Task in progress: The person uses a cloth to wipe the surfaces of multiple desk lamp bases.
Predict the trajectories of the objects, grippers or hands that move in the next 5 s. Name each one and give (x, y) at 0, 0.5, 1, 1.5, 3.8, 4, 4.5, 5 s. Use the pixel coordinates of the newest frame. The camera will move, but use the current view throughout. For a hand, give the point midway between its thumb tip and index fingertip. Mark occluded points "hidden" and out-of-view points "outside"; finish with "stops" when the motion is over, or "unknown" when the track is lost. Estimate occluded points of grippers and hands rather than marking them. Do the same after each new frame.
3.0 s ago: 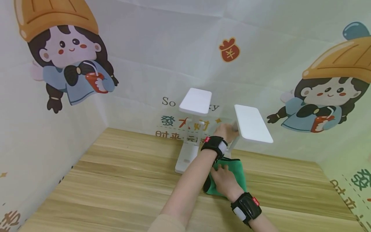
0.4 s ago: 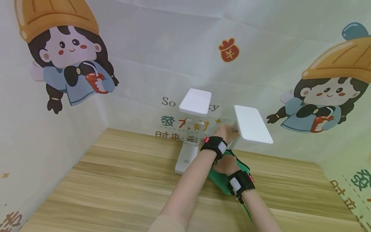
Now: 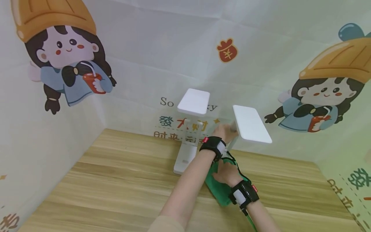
green cloth with black trim: (224, 180) (223, 180) (224, 180) (224, 178) (226, 172) (226, 176) (230, 179) (231, 178)
right hand: (211, 163) (214, 161) (215, 161) (215, 161) (209, 166) (208, 168) (216, 172) (214, 170)

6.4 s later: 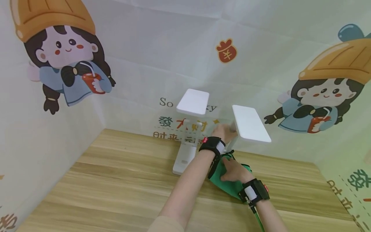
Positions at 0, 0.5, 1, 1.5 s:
green cloth with black trim: (229, 177) (229, 169) (227, 169) hidden

